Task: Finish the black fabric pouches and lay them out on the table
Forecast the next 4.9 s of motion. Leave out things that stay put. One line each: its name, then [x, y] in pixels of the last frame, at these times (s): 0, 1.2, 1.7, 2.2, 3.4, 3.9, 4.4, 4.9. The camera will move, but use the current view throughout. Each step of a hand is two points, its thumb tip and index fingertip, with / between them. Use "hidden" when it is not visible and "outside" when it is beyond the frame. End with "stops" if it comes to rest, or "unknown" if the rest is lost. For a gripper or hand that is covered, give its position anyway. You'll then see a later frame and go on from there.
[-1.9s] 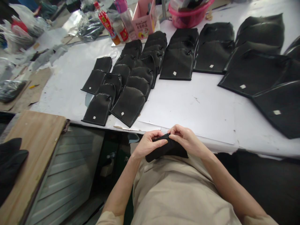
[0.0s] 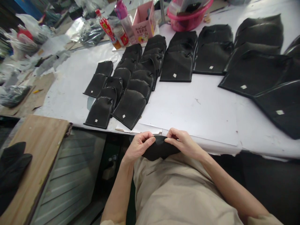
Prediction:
black fabric pouch: [159, 148] [158, 145] [156, 146] [157, 146] [157, 149] [158, 144] [163, 148] [166, 142]
left hand: [155, 137]/[152, 143] [141, 132]/[139, 141] [145, 133]/[144, 142] [147, 133]/[147, 142] [151, 135]/[148, 140] [139, 131]/[136, 138] [140, 133]/[139, 138] [158, 136]/[158, 139]
right hand: [166, 139]/[170, 142] [175, 140]/[178, 141] [163, 139]/[166, 141] [162, 137]/[165, 139] [160, 135]/[164, 139] [176, 131]/[176, 131] [182, 124]/[178, 130] [177, 124]/[182, 135]

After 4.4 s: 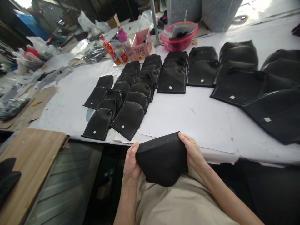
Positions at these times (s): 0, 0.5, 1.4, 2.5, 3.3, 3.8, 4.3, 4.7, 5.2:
black fabric pouch: [162, 159] [165, 152] [166, 148] [147, 166] [152, 165] [157, 151] [154, 148] [61, 156] hidden
left hand: [139, 144]/[138, 149] [157, 146]/[157, 150] [140, 153]/[151, 147] [137, 162]/[133, 168] [133, 171]/[141, 161] [140, 164]/[146, 163] [132, 163]/[138, 160] [8, 189]/[18, 183] [128, 152]/[126, 152]
right hand: [179, 133]/[176, 139] [174, 134]/[180, 145] [189, 126]/[184, 130] [150, 135]/[161, 141] [165, 124]/[166, 135] [173, 120]/[170, 128] [174, 123]/[175, 129] [175, 124]/[175, 128] [192, 125]/[192, 125]

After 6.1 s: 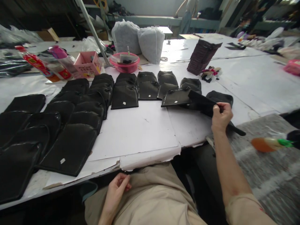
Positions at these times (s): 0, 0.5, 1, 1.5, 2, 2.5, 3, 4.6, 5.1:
black fabric pouch: [204, 104] [196, 111] [201, 108] [216, 104] [214, 108] [209, 107] [207, 109] hidden [224, 95]
black fabric pouch: [176, 98] [176, 98] [173, 102] stops
black fabric pouch: [234, 127] [234, 127] [234, 127] [234, 127] [234, 127] [234, 127] [212, 131] [212, 133] [216, 134]
left hand: [131, 176]/[129, 181] [164, 135]/[165, 128] [175, 118]/[175, 110] [175, 119]/[174, 112] [168, 119]/[167, 115] [170, 120]/[169, 117] [197, 134]/[196, 135] [189, 116]/[189, 118] [205, 132]/[207, 124]
right hand: [215, 106]/[214, 105] [201, 119]/[201, 119] [211, 115]/[212, 115] [232, 115]/[233, 115] [223, 122]/[224, 121] [214, 121]/[214, 121] [217, 118]/[219, 118] unknown

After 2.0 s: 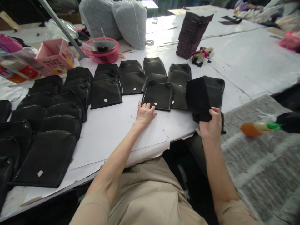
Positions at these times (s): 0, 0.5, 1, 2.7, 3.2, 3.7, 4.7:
black fabric pouch: [199, 97] [191, 98] [192, 99] hidden [211, 80] hidden [195, 93]
black fabric pouch: [198, 118] [198, 118] [195, 125] [201, 123] [205, 124] [204, 120] [195, 128]
left hand: [155, 113]/[154, 109] [156, 114]/[156, 111] [186, 125]/[184, 127] [178, 107]/[177, 109] [193, 123]/[196, 114] [189, 126]/[191, 122] [178, 119]/[172, 123]
right hand: [211, 111]/[212, 110] [201, 112]/[201, 111] [206, 107]/[207, 106] unknown

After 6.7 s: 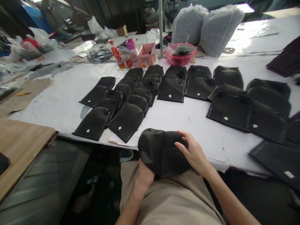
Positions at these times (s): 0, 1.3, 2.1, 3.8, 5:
black fabric pouch: [163, 153] [174, 154] [178, 155] [173, 158] [161, 168]
left hand: [158, 158]/[159, 157] [156, 147]/[154, 142] [157, 142]/[157, 142] [144, 151]/[143, 144] [155, 164]/[154, 170]
right hand: [176, 142]/[176, 133] [188, 136]/[190, 133] [191, 135]/[192, 138] [191, 146]/[194, 150] [164, 164]/[171, 164]

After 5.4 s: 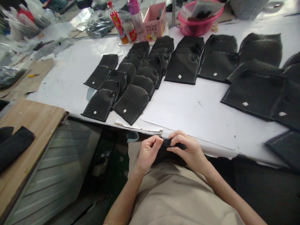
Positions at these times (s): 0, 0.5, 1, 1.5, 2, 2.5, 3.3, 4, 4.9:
black fabric pouch: [166, 150] [168, 152] [171, 153] [172, 155] [171, 155] [171, 153] [157, 146] [161, 146] [161, 147]
left hand: [161, 139]/[162, 148] [168, 140]/[165, 146] [169, 142]/[167, 145] [171, 143]/[169, 147] [170, 141]/[168, 144] [173, 145]/[171, 145] [148, 134]/[145, 142] [145, 135]/[142, 143] [153, 142]/[154, 139]
right hand: [169, 148]/[173, 148] [169, 148]/[170, 149] [172, 145]/[174, 143] [174, 142]/[176, 139] [175, 146]/[176, 144] [175, 141]/[177, 144] [172, 143]/[177, 145] [176, 137]/[180, 139] [170, 138]/[173, 141]

